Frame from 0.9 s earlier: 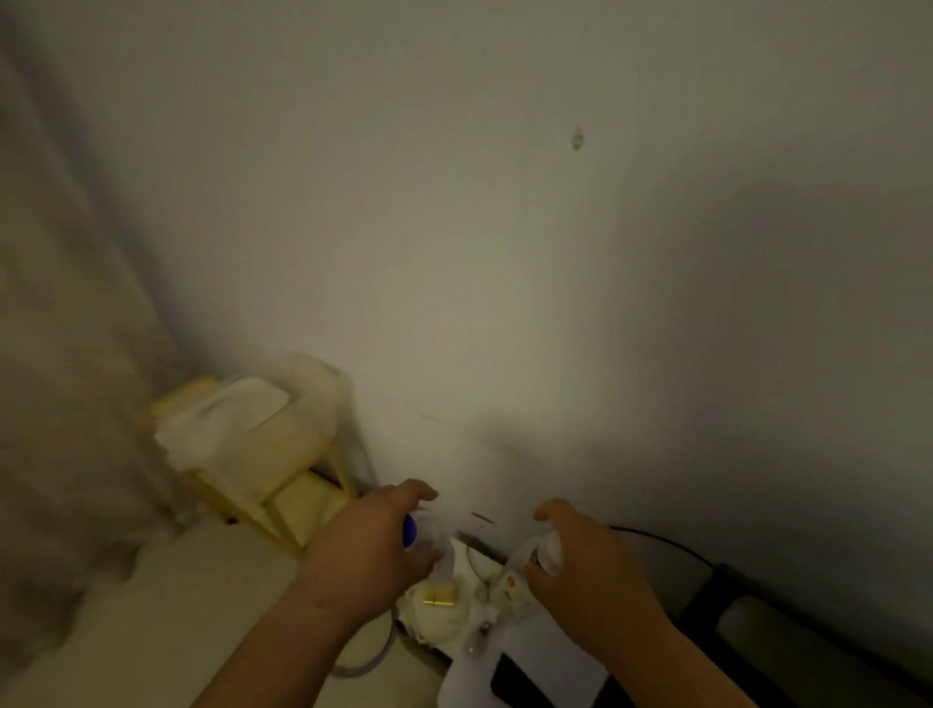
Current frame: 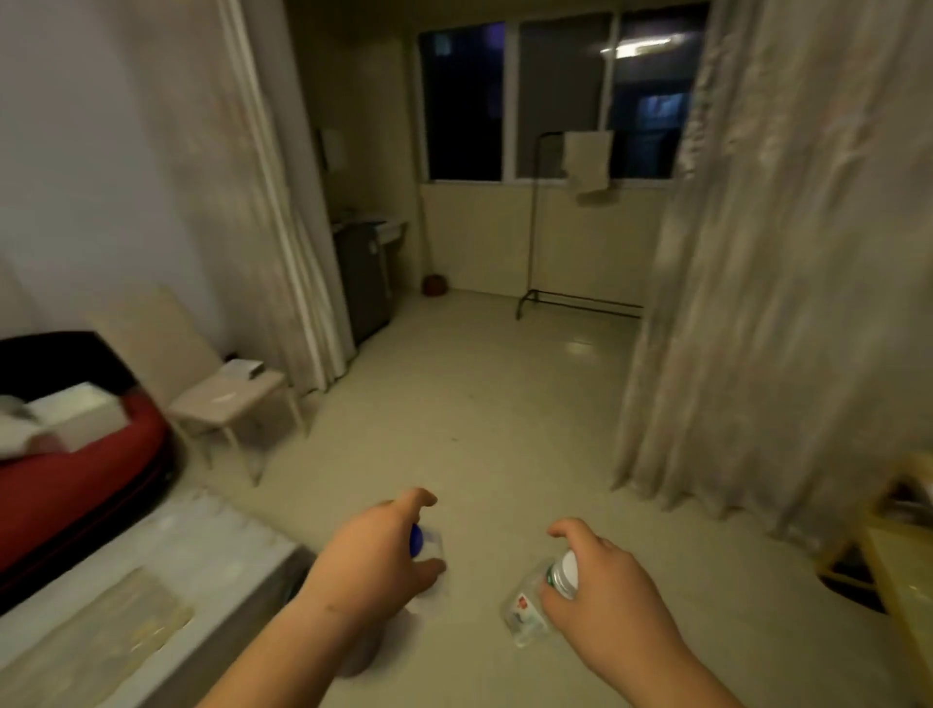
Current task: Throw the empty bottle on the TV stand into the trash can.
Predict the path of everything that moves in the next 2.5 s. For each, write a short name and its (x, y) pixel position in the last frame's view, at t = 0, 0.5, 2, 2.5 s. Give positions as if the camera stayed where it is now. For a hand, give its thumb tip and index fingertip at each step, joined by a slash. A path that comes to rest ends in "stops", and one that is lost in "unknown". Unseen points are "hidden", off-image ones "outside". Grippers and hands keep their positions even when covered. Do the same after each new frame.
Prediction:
clear plastic bottle with blue cap: (426, 561) (279, 521) (301, 561) (299, 545)
clear plastic bottle with white cap: (539, 600) (368, 493) (335, 544) (321, 526)
left hand: (446, 563)/(439, 494) (294, 507)/(277, 470) (307, 558)/(299, 548) (305, 546)/(296, 537)
right hand: (538, 589)/(542, 533) (362, 480)/(361, 450) (333, 548)/(332, 533) (329, 534)/(329, 520)

